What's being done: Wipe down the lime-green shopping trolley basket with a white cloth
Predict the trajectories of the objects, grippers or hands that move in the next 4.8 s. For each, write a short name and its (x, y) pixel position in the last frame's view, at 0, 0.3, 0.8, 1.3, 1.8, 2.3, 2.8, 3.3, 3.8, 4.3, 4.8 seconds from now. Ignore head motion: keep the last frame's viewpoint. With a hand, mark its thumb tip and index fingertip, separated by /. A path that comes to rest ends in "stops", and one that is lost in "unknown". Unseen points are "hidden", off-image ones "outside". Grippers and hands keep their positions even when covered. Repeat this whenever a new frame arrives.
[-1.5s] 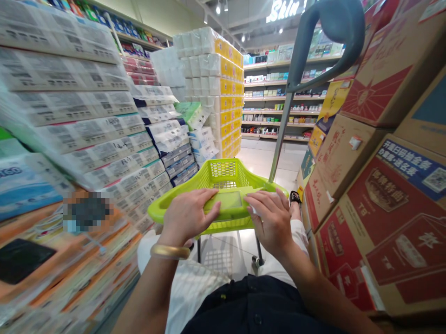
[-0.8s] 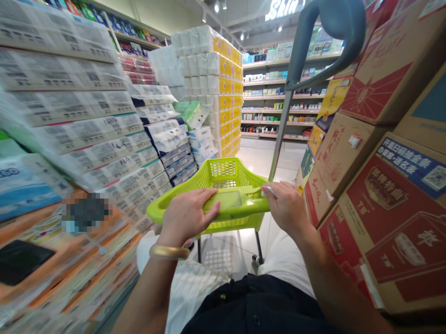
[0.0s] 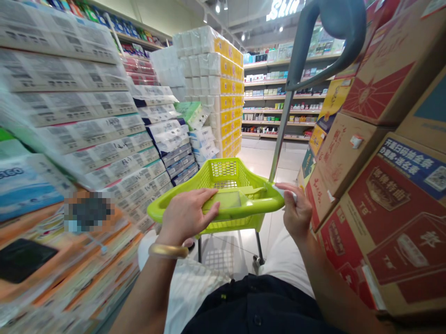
lime-green shopping trolley: (224, 190) (225, 191) (224, 190) (224, 191) (224, 191) (225, 189) (223, 185) (216, 183) stops
white cloth: (287, 194) (281, 200) (285, 196) (286, 198) (286, 200) (282, 202) (271, 206) (250, 204) (247, 199) (242, 198) (237, 202)
left hand: (219, 202)/(217, 193) (218, 202)/(216, 193) (217, 202)/(216, 193) (216, 204)/(216, 194) (215, 205)/(216, 195) (209, 201)/(211, 193) (228, 199)/(230, 179) (241, 204)/(241, 184) (233, 211)/(233, 185) (229, 213)/(228, 191) (228, 214)/(229, 200)
right hand: (284, 196)/(273, 191) (280, 198)/(270, 196) (293, 192)/(279, 190) (293, 187)/(280, 187) (293, 189)/(281, 189) (287, 191)/(275, 193) (276, 203)/(265, 199) (254, 204)/(244, 203) (246, 198)/(238, 193) (241, 202)/(233, 195) (237, 203)/(228, 193)

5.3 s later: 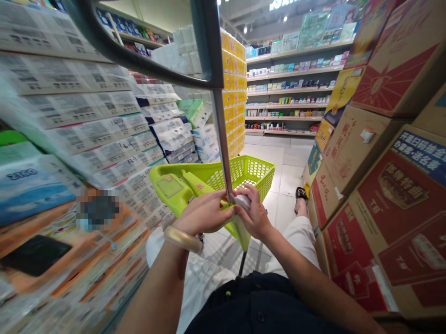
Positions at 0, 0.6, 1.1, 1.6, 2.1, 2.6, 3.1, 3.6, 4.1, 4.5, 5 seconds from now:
left hand: (233, 209)/(235, 198) (232, 210)/(232, 200) (227, 211)/(231, 201) (227, 213)/(230, 195) (227, 213)/(227, 204) (227, 214)/(227, 202) (225, 215)/(226, 204) (224, 214)/(225, 202) (225, 215)/(226, 203) (225, 216)/(226, 201) (225, 216)/(226, 200)
right hand: (234, 208)/(242, 185) (233, 209)/(230, 212) (237, 210)/(235, 195) (247, 199)/(239, 193) (241, 206)/(232, 201) (242, 206)/(233, 200) (244, 202)/(232, 196) (241, 206)/(228, 202) (240, 201)/(229, 202) (240, 209)/(229, 200) (243, 214)/(236, 202)

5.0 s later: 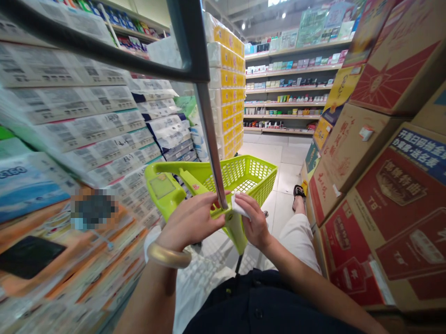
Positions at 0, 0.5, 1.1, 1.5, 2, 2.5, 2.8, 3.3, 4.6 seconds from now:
lime-green shopping trolley: (224, 182) (225, 182) (225, 181) (226, 181) (226, 182) (225, 182) (227, 184) (230, 187) (231, 189)
left hand: (225, 214)/(227, 197) (226, 213)/(228, 195) (227, 213)/(227, 198) (224, 214)/(229, 192) (226, 215)/(229, 192) (228, 216)/(231, 194) (225, 215)/(228, 195) (213, 197)/(206, 188) (213, 194)/(207, 184)

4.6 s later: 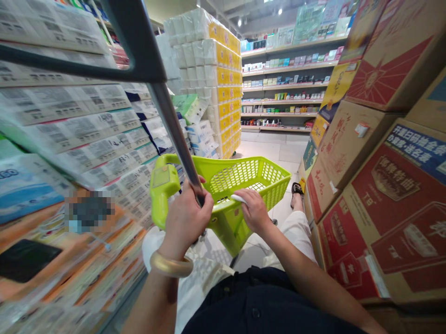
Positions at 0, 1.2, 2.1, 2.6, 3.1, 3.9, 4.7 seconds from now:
white cloth: (238, 198) (236, 199) (234, 199) (228, 201) (235, 201) stops
left hand: (209, 193)/(203, 184) (207, 192)/(201, 183) (205, 192)/(199, 182) (205, 191)/(199, 181) (205, 192)/(199, 181) (204, 192)/(198, 182) (197, 192)/(192, 182)

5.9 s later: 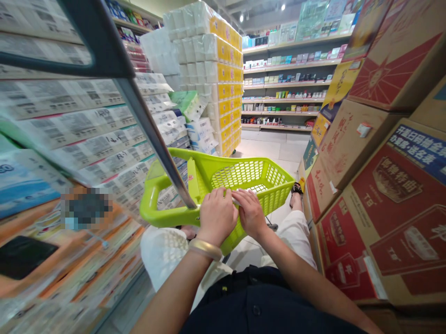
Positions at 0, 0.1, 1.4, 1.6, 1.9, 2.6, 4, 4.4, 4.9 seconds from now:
left hand: (231, 205)/(230, 196) (231, 206)/(229, 202) (224, 206)/(223, 208) stops

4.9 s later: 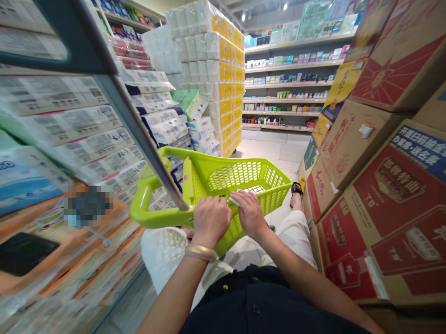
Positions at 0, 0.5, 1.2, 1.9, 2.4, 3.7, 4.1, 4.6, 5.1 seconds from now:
lime-green shopping trolley: (223, 189) (224, 189) (222, 189) (220, 192) (215, 190) stops
white cloth: (235, 199) (237, 199) (236, 199) (256, 195) (263, 194) (265, 194) (257, 196) stops
left hand: (226, 205)/(224, 208) (226, 206)/(224, 208) (225, 206)/(223, 209) (221, 206)/(218, 211) (233, 209)/(234, 196) (233, 213)/(235, 201) (228, 210)/(231, 199) stops
right hand: (243, 204)/(232, 195) (245, 203)/(233, 194) (245, 204)/(234, 196) (259, 200)/(249, 192) (265, 199)/(257, 191) (267, 200)/(259, 191) (262, 201)/(253, 192) stops

